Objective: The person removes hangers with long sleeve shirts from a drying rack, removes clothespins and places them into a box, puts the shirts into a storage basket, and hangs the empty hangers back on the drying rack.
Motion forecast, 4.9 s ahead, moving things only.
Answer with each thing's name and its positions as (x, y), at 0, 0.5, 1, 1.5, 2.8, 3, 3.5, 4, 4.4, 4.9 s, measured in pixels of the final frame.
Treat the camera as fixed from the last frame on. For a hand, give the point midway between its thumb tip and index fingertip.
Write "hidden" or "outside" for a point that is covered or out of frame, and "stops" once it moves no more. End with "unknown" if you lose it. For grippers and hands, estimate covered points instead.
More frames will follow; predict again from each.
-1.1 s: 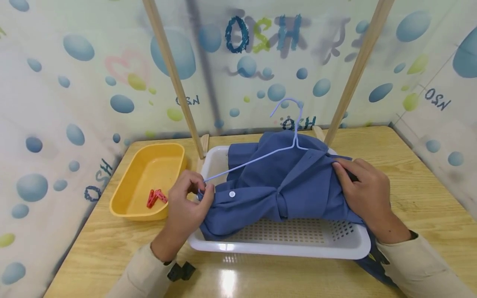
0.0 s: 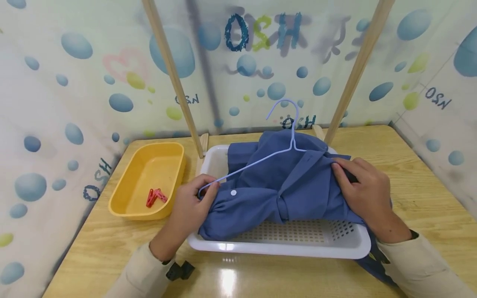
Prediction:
light blue wire hanger: (289, 154) (288, 153) (283, 152) (279, 151) (268, 151) (265, 150) (262, 150) (257, 149) (250, 147) (239, 146)
left hand: (214, 186) (211, 183) (204, 182) (198, 179) (186, 173) (183, 172) (178, 169) (172, 166) (161, 162) (150, 161)
right hand: (331, 165) (331, 165) (329, 166) (328, 167) (322, 171) (320, 172) (319, 174) (318, 176) stops

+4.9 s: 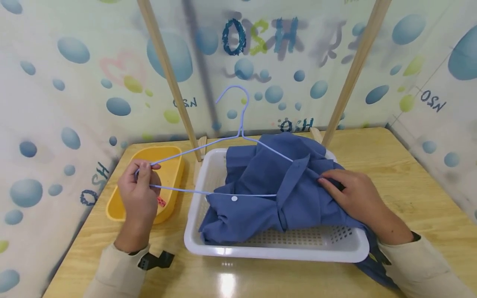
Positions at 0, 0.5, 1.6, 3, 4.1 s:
light blue wire hanger: (237, 149) (218, 146) (223, 135) (287, 141) (320, 107)
dark blue long sleeve shirt: (285, 193) (286, 194) (290, 197) (293, 196) (297, 195)
left hand: (148, 165) (131, 164) (131, 159) (196, 147) (251, 151)
right hand: (317, 182) (317, 183) (325, 167) (355, 169) (379, 147)

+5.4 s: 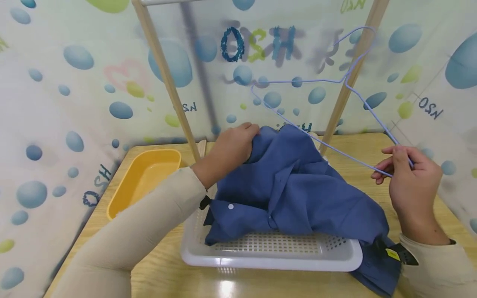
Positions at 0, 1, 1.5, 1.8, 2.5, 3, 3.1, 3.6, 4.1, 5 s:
light blue wire hanger: (337, 99) (337, 97) (338, 98) (336, 99) (340, 97) (340, 96) (341, 96) (341, 96) (341, 96) (350, 92)
dark blue long sleeve shirt: (294, 190) (293, 204) (297, 203) (293, 193) (291, 191) (290, 191) (290, 192) (292, 197) (297, 200) (303, 199)
left hand: (252, 135) (250, 218) (262, 214) (262, 204) (250, 137) (251, 147) (251, 148) (257, 159) (255, 181) (352, 193)
right hand: (385, 149) (384, 148) (385, 148) (383, 148) (385, 148) (386, 148) (387, 148) (386, 147) (387, 148) (397, 145)

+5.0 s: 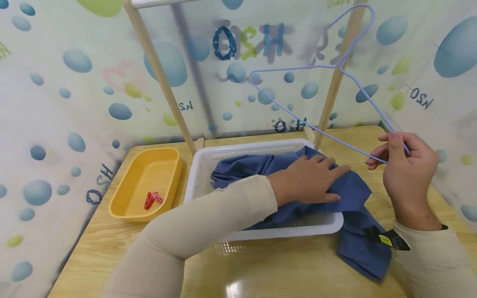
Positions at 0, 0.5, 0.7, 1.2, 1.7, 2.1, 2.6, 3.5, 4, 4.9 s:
light blue wire hanger: (335, 85) (334, 85) (335, 85) (332, 86) (335, 85) (330, 88) (329, 89) (326, 91) (325, 92) (316, 96)
dark blue long sleeve shirt: (294, 190) (292, 193) (292, 194) (290, 195) (285, 190) (278, 179) (259, 165) (265, 191) stops
left hand: (341, 183) (335, 184) (336, 185) (327, 181) (292, 164) (267, 144) (213, 132) (243, 181) (251, 189) (283, 199)
right hand: (381, 135) (382, 135) (381, 136) (379, 136) (382, 134) (377, 136) (376, 137) (373, 137) (371, 137) (366, 139)

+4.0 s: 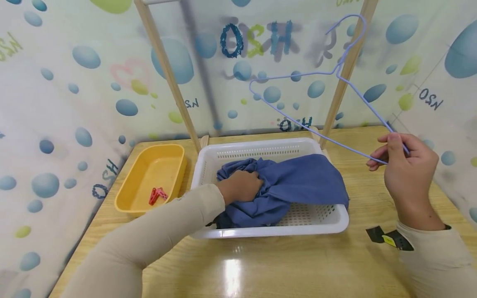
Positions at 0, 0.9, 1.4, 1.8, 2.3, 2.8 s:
light blue wire hanger: (333, 90) (324, 94) stops
left hand: (256, 188) (288, 198) (274, 183) (261, 173) (274, 187) (281, 192)

